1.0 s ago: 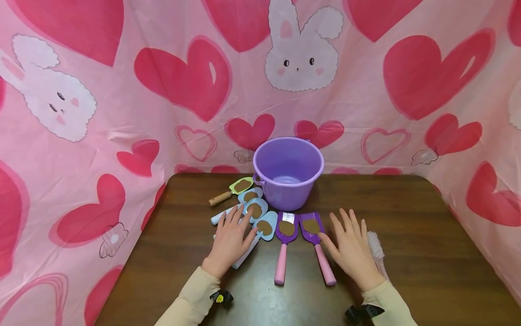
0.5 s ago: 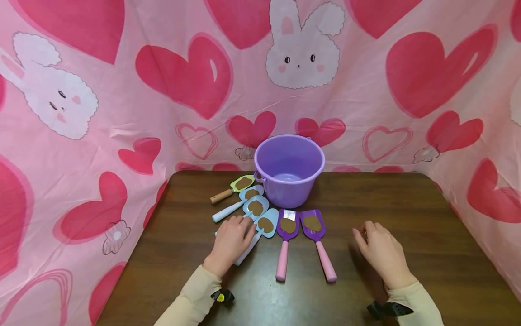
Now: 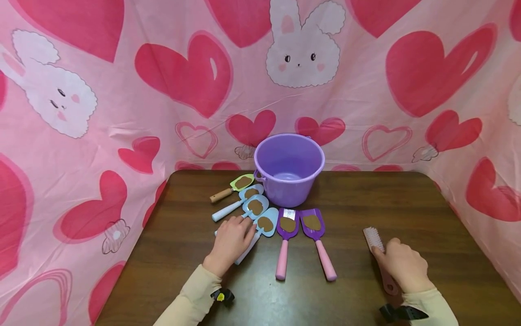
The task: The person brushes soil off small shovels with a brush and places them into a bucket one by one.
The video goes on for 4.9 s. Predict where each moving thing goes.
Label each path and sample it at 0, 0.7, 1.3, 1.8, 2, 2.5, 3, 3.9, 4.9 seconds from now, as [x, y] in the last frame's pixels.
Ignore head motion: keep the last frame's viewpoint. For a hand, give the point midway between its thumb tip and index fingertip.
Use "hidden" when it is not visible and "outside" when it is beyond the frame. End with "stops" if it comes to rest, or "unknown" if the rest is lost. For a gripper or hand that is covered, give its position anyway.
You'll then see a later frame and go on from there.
pink scrubbing brush: [379, 255] [379, 255] [376, 254] [372, 237] [368, 231] [360, 226] [357, 228] [356, 235] [355, 238]
purple shovel with pink handle: [318, 242] [318, 242] [318, 242] [318, 242] [318, 242] [318, 242] [318, 242] [318, 243] [302, 235]
left hand: [252, 228] [251, 227] [249, 228] [249, 229] [250, 229] [258, 234] [289, 246] [334, 274] [301, 250]
right hand: [385, 256] [384, 271] [379, 269] [378, 250] [374, 241] [363, 237] [362, 238] [359, 245] [357, 247]

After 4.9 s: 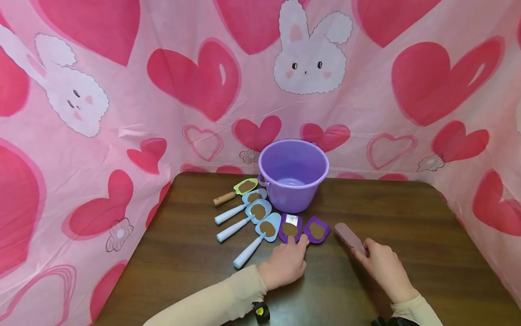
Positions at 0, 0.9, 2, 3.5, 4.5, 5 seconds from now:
pink scrubbing brush: [358, 245] [357, 245] [335, 245] [339, 237] [328, 240] [333, 238]
purple shovel with pink handle: [304, 241] [302, 239] [302, 238] [301, 235] stops
left hand: [303, 255] [296, 245] [294, 245] [294, 242] stops
right hand: [360, 255] [359, 253] [339, 254] [342, 247] [332, 248] [334, 245]

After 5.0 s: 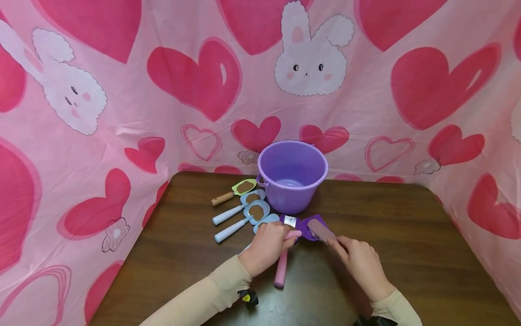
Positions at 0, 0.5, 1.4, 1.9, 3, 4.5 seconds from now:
brown clump of soil: hidden hidden hidden [322, 230] [326, 221] [355, 233]

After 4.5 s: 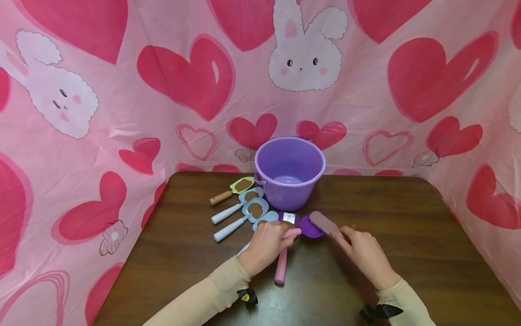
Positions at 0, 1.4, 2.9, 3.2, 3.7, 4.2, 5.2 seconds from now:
pink scrubbing brush: [335, 230] [341, 227] [345, 232] [339, 236] [328, 238] [334, 233] [335, 237]
right hand: [338, 239] [343, 235] [350, 243] [344, 249] [328, 249] [334, 245] [336, 246]

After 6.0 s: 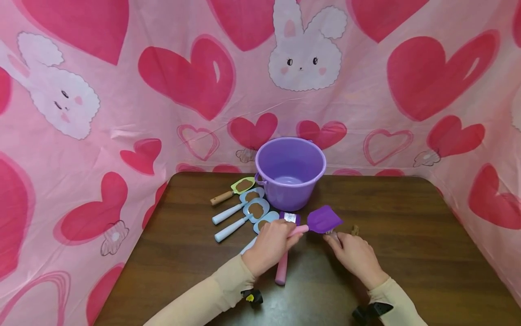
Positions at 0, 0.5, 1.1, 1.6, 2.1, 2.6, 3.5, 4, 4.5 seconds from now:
pink scrubbing brush: [334, 236] [332, 238] [343, 233] [333, 235] [339, 234] [341, 233] [347, 231] [340, 235] [342, 234]
right hand: [334, 247] [333, 248] [340, 242] [334, 247] [337, 243] [340, 242] [345, 239] [339, 245] [341, 244]

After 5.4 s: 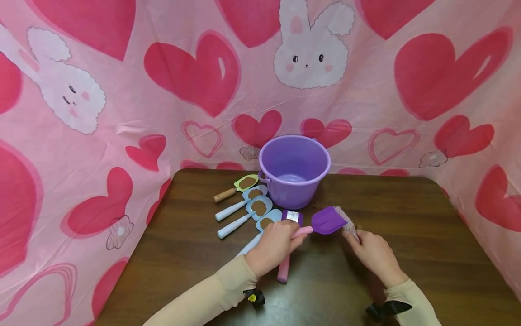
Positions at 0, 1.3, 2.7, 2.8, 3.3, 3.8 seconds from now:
pink scrubbing brush: [351, 228] [346, 234] [338, 235] stops
purple shovel with pink handle: [309, 229] [295, 205] [276, 172] stops
purple shovel with pink handle and white label: [286, 258] [286, 258] [286, 258] [286, 258] [286, 258] [285, 239]
left hand: [301, 241] [278, 212] [277, 172] [276, 172] [272, 196] [287, 244]
right hand: [352, 241] [348, 247] [340, 248] [340, 248] stops

